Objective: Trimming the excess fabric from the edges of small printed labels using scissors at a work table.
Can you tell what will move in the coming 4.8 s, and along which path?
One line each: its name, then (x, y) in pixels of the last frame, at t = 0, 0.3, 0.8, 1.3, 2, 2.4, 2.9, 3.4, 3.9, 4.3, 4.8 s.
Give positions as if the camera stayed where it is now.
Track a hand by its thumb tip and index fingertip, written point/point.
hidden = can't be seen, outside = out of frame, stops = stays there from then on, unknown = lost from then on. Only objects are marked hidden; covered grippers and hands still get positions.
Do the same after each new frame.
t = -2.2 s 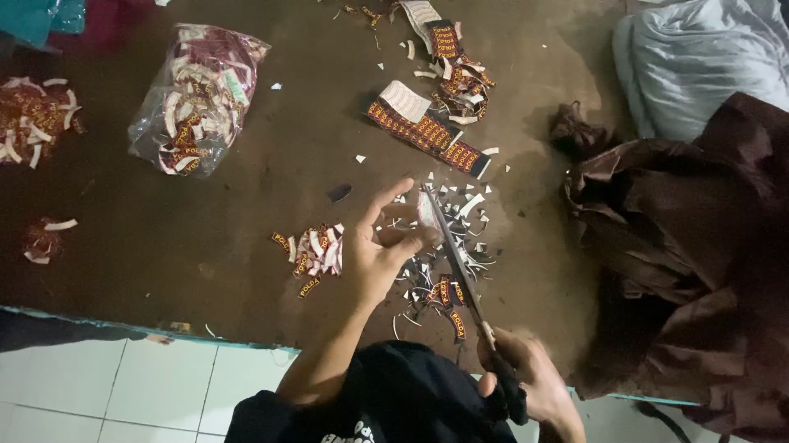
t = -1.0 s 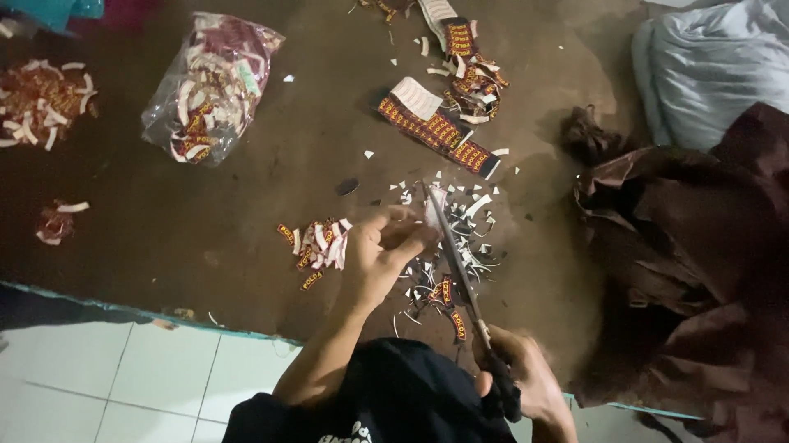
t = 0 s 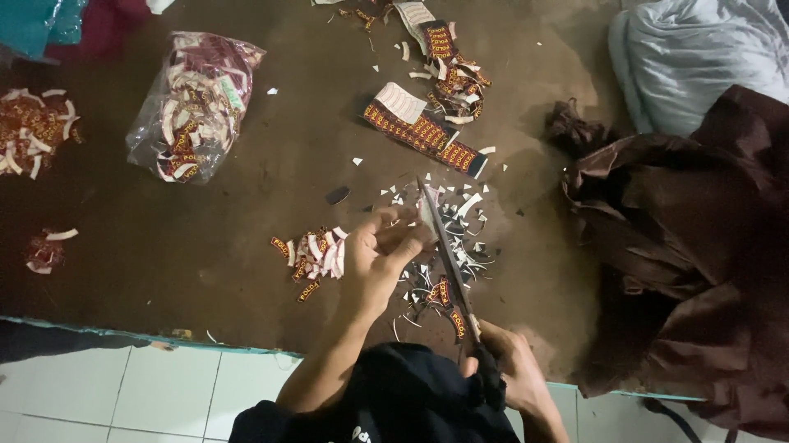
large black-handled scissors: (466, 304) (465, 300) (465, 301) (463, 296) (466, 290) (481, 275) (508, 243) (504, 244) (497, 248) (503, 249) (507, 249)
small printed label with white backing: (428, 210) (433, 216) (432, 230) (435, 239) (440, 245) (439, 236) (463, 262) (463, 269) (461, 279) (388, 233) (335, 243)
left hand: (429, 236)/(423, 217) (436, 241)/(436, 231) (429, 236)/(437, 235) (426, 236)/(434, 228) (433, 242)/(441, 235) (427, 243)/(434, 228) (452, 266)/(455, 264) (386, 222)/(374, 186) (452, 269)/(458, 270) (375, 213)/(379, 216) (339, 254)/(315, 236)
right hand: (459, 358)/(470, 365) (461, 351)/(469, 353) (463, 352)/(473, 357) (472, 363)/(477, 353) (458, 345)/(479, 348) (471, 327)/(482, 340) (457, 287)/(461, 293) (461, 292)/(465, 297) (456, 299)/(462, 302) (463, 299)/(470, 304) (481, 295)/(487, 306)

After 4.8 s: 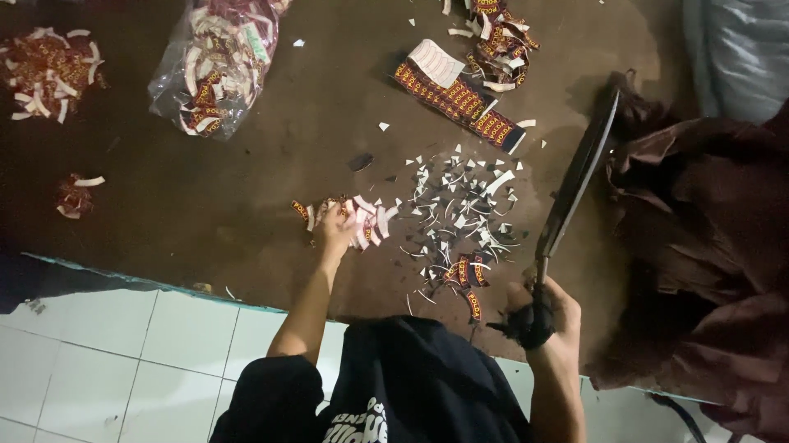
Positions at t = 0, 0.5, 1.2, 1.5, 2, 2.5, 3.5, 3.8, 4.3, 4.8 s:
large black-handled scissors: (547, 242) (571, 255) (567, 261) (543, 262) (517, 267) (495, 278) (496, 280) (498, 279) stops
small printed label with dark edges: (461, 269) (467, 266) (491, 224) (515, 207) (507, 231) (632, 249) (621, 242) (636, 243) (596, 232) (698, 269)
left hand: (361, 223)/(337, 203) (466, 259)/(460, 248) (464, 211)/(465, 214) (454, 208)/(451, 203) (454, 216)/(461, 213) (467, 225)/(475, 219) (460, 221)/(459, 226) (462, 223)/(466, 229) (443, 218)/(448, 214) (477, 236)/(480, 233)
right hand: (512, 290)/(517, 302) (532, 293)/(535, 310) (533, 299)/(536, 314) (516, 297)/(514, 310) (501, 314)/(499, 322) (477, 330)/(487, 322) (481, 334)/(483, 318) (482, 332)/(485, 322) (482, 330)/(489, 320) (485, 329)/(492, 319)

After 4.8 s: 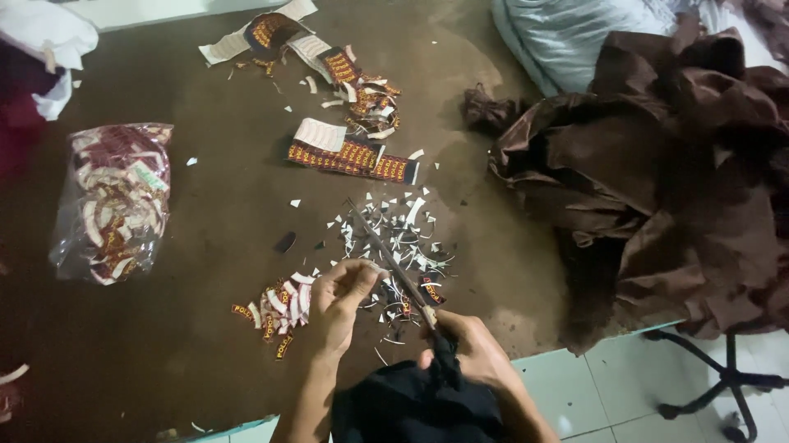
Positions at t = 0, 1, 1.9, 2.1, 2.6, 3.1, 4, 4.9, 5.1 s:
small printed label with dark edges: (376, 273) (369, 288) (357, 269) (364, 272) (366, 267) (361, 266) (362, 261) (373, 262) (374, 259)
left hand: (375, 276)/(377, 271) (366, 274)/(370, 264) (356, 275)/(361, 270) (364, 275)/(370, 266) (363, 265)/(368, 269) (357, 266)/(364, 268) (355, 264)/(366, 262) (371, 258)/(374, 259) (373, 256)/(379, 250)
right hand: (415, 354)/(425, 341) (413, 346)/(431, 343) (411, 342)/(439, 338) (412, 336)/(440, 334) (410, 339)/(451, 334) (411, 341)/(450, 335) (413, 339)/(447, 337) (433, 356)/(425, 346) (428, 354)/(426, 345)

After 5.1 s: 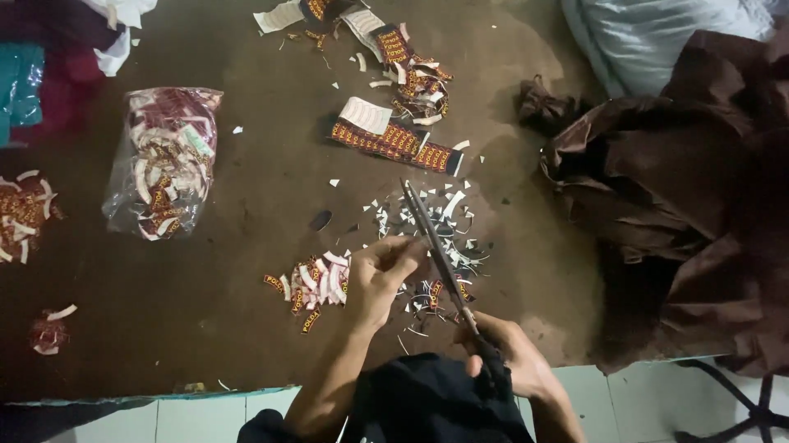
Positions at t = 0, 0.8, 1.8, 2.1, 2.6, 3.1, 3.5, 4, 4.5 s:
small printed label with dark edges: (420, 256) (415, 254) (406, 252) (405, 257) (405, 258) (400, 264) stops
left hand: (421, 252)/(426, 246) (418, 251)/(420, 251) (406, 251)/(411, 247) (405, 249)/(408, 245) (402, 251)/(407, 244) (402, 248)/(409, 248) (397, 248)/(401, 250) stops
right hand: (467, 361)/(461, 348) (459, 353)/(481, 346) (452, 346)/(489, 344) (452, 342)/(494, 345) (456, 340)/(493, 342) (458, 340)/(484, 343) (454, 339)/(492, 341) stops

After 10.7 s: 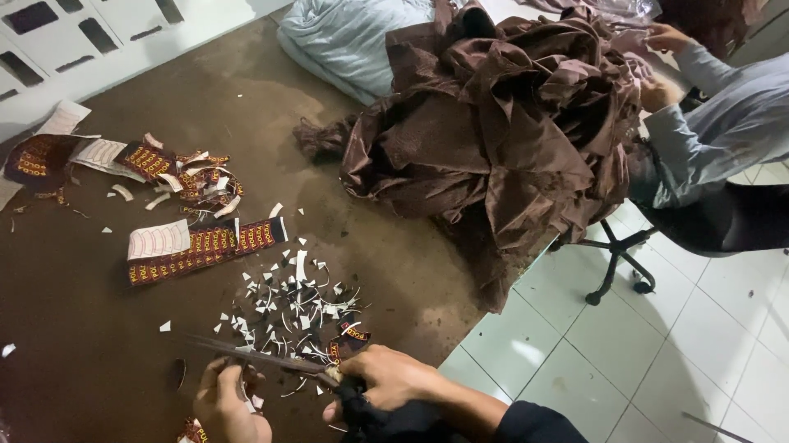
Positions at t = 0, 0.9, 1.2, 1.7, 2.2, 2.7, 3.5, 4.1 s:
large black-handled scissors: (313, 368) (313, 369) (311, 369) (314, 368) (315, 366) (318, 372) (320, 366) (330, 353)
small printed label with dark edges: (248, 385) (248, 386) (247, 386) (248, 386) (248, 386) (259, 352) (248, 360) (243, 352)
left hand: (236, 366)/(237, 359) (239, 368)/(237, 359) (237, 369)/(237, 360) (238, 368)/(240, 359) (237, 362)/(242, 353) (255, 354)/(265, 346) (239, 361)/(260, 355) (239, 365)/(236, 351)
right hand: (329, 416)/(369, 389) (328, 419)/(367, 391) (328, 418)/(369, 391) (330, 417)/(367, 390) (327, 417)/(364, 389) (344, 417)/(361, 399) (334, 414)/(356, 401) (356, 405)/(365, 395)

